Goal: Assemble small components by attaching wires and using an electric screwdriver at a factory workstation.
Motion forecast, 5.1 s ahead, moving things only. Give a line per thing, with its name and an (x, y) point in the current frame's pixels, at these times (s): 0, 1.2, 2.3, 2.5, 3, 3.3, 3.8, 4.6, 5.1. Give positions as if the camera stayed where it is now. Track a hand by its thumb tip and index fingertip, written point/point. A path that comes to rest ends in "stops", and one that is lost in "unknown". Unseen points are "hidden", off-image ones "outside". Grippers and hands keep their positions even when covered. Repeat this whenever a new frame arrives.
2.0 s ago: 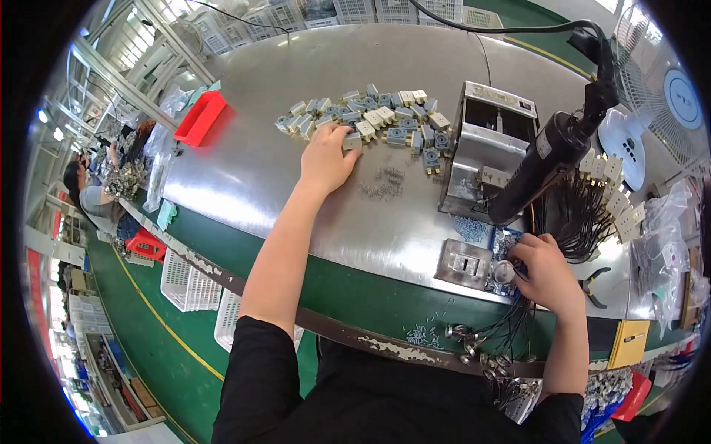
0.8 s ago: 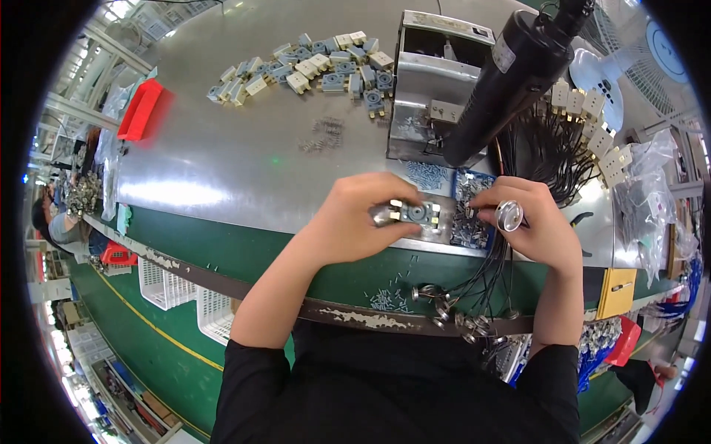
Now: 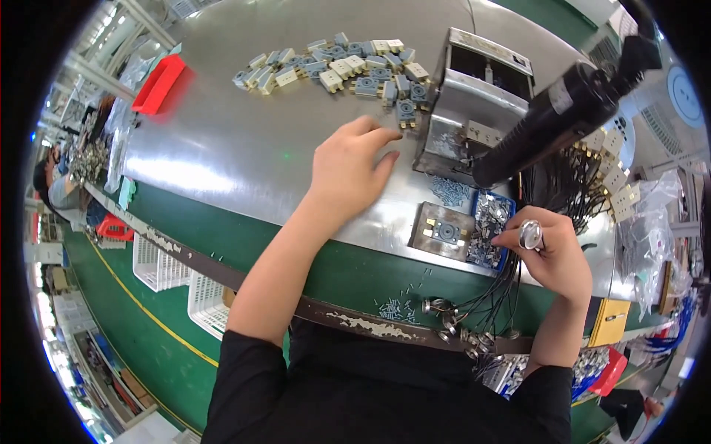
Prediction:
round metal capsule with black wire: (531, 234) (498, 214) (471, 215) (467, 218) (466, 217) (469, 209) (477, 213) stops
small coil spring: hidden (434, 192) (445, 208) (437, 199) (436, 201) (421, 186) (439, 206) (451, 213) hidden
left hand: (390, 154)/(395, 140) (426, 187)/(428, 185) (438, 219)/(432, 200) (434, 211)/(426, 191) (439, 215)/(426, 186) (427, 196)/(409, 171) (425, 198)/(426, 186) (437, 222)/(436, 200) (414, 186)/(416, 173)
right hand: (512, 245)/(500, 243) (478, 237)/(481, 215) (462, 225)/(466, 213) (462, 227)/(464, 208) (457, 223)/(461, 210) (458, 222)/(462, 208) (455, 218)/(458, 192) (458, 225)/(463, 210) (465, 212)/(467, 200)

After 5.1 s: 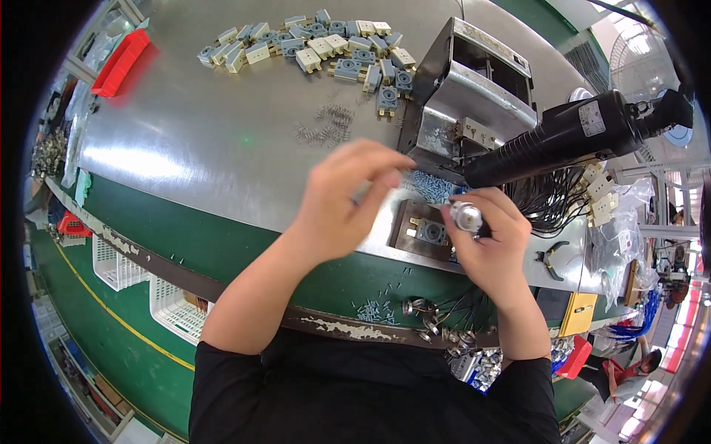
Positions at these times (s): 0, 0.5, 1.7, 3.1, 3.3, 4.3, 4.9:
round metal capsule with black wire: (467, 216) (457, 231) (442, 223) (429, 230) stops
left hand: (404, 184)/(408, 170) (366, 149)/(379, 142) (430, 247)/(438, 218) (425, 245)/(437, 222) (425, 245)/(436, 221) (425, 245)/(434, 220) (426, 245)/(444, 226)
right hand: (453, 213)/(456, 200) (444, 242)/(452, 226) (469, 236)/(461, 226) (462, 236)/(454, 226) (471, 226)/(461, 211) (454, 228)/(451, 206) (600, 218)/(594, 135)

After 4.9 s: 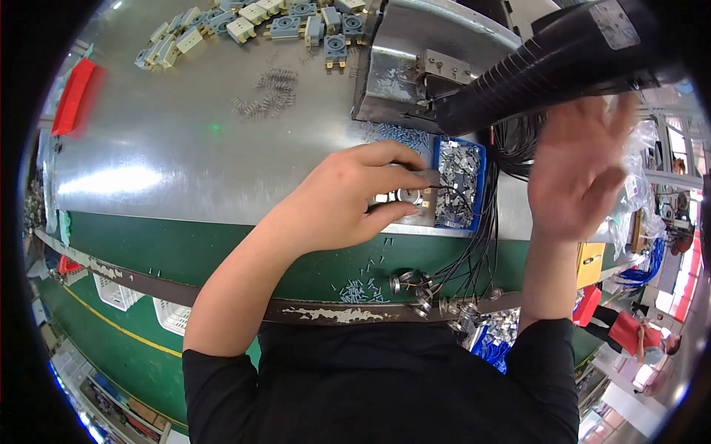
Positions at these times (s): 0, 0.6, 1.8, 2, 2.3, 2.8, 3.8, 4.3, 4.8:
black electric screwdriver: (555, 64) (598, 39) (590, 143) (575, 153) (570, 163) (562, 192) (579, 24) (581, 22) (535, 113)

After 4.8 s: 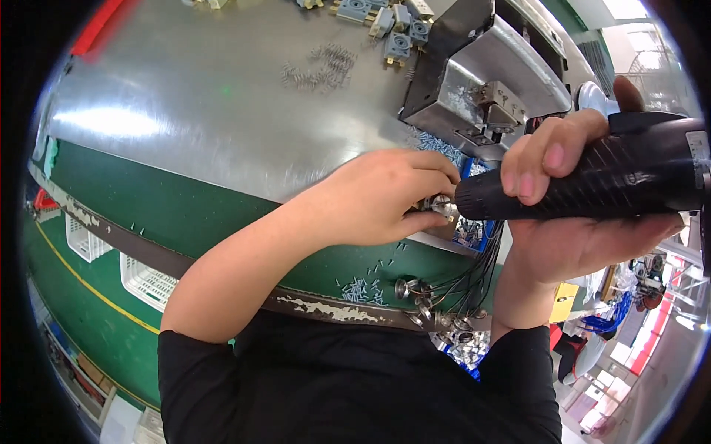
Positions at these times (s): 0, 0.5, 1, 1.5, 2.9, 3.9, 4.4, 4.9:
grey and cream thermostat housing: (433, 206) (433, 206) (433, 206) (433, 206) (429, 219) (541, 243) hidden hidden
round metal capsule with black wire: (442, 205) (438, 206) (435, 205) (441, 207) (439, 221) hidden hidden hidden
black electric screwdriver: (597, 172) (580, 188) (565, 208) (621, 167) (601, 128) stops
left hand: (438, 222)/(444, 196) (441, 225)/(438, 199) (441, 221)/(441, 194) (436, 226)/(455, 195) (443, 244)/(446, 195) (415, 326)/(438, 303) (401, 426)/(356, 364) (92, 319)/(150, 300)
right hand: (683, 291)/(618, 67) (659, 277)/(594, 83) (633, 322)/(594, 120) (679, 258)/(634, 79) (440, 241)/(464, 215) (541, 235)/(553, 228) (480, 267)/(490, 252) (485, 260)/(492, 253)

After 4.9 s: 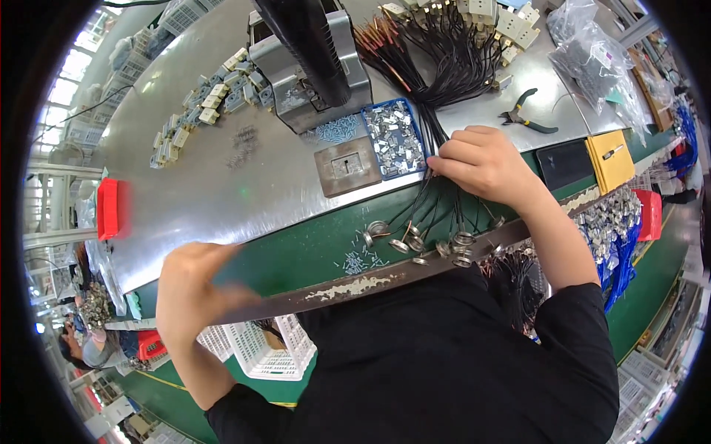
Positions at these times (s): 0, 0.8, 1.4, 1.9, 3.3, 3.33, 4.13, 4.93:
round metal capsule with black wire: (378, 230) (384, 235) (538, 73) (336, 156) (346, 172) (350, 174) (358, 215) (357, 182)
left hand: (154, 291)/(184, 290) (396, 246)/(375, 221) (383, 258)/(386, 232) (339, 166)/(347, 145) (342, 181)/(349, 160) (345, 178)/(353, 157) (356, 245)/(345, 201) (347, 184)/(337, 173)
right hand: (449, 172)/(439, 162) (452, 157)/(448, 145) (514, 106)/(501, 111) (367, 152)/(354, 146) (374, 165)/(368, 157) (374, 163)/(369, 154) (367, 199)/(364, 185) (358, 165)/(348, 151)

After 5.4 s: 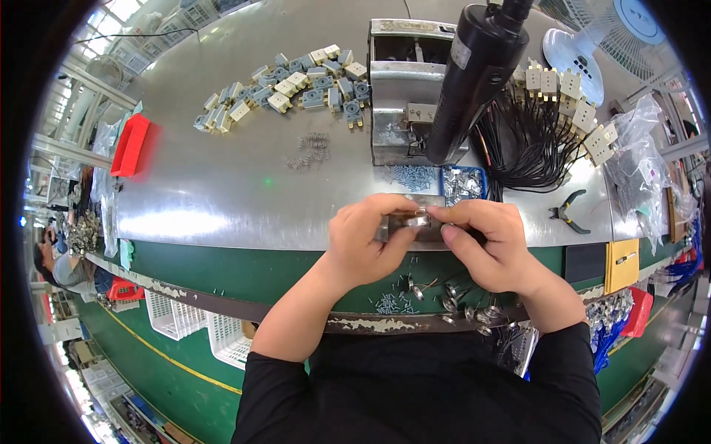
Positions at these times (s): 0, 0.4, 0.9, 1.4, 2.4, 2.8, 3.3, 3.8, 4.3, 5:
grey and cream thermostat housing: (353, 112) (353, 112) (353, 112) (353, 112) (348, 111) (346, 192) (343, 231) (419, 220) stops
round metal capsule with black wire: (417, 219) (424, 250) (415, 217) (420, 225) (440, 227) (404, 237) (410, 233) (418, 238) (415, 242) (451, 232)
left hand: (413, 223)/(407, 206) (405, 232)/(437, 251) (424, 223)/(428, 207) (414, 224)/(434, 238) (344, 123)/(346, 105) (354, 195)/(347, 173) (349, 241)/(340, 213) (417, 235)/(422, 210) (405, 207)/(412, 186) (381, 189)/(380, 179)
right hand: (448, 232)/(431, 207) (454, 243)/(440, 231) (448, 224)/(424, 204) (446, 228)/(430, 209) (476, 222)/(469, 207) (474, 218)/(471, 213) (475, 210)/(472, 204) (469, 217)/(471, 212) (473, 216)/(470, 209) (475, 220)/(467, 211)

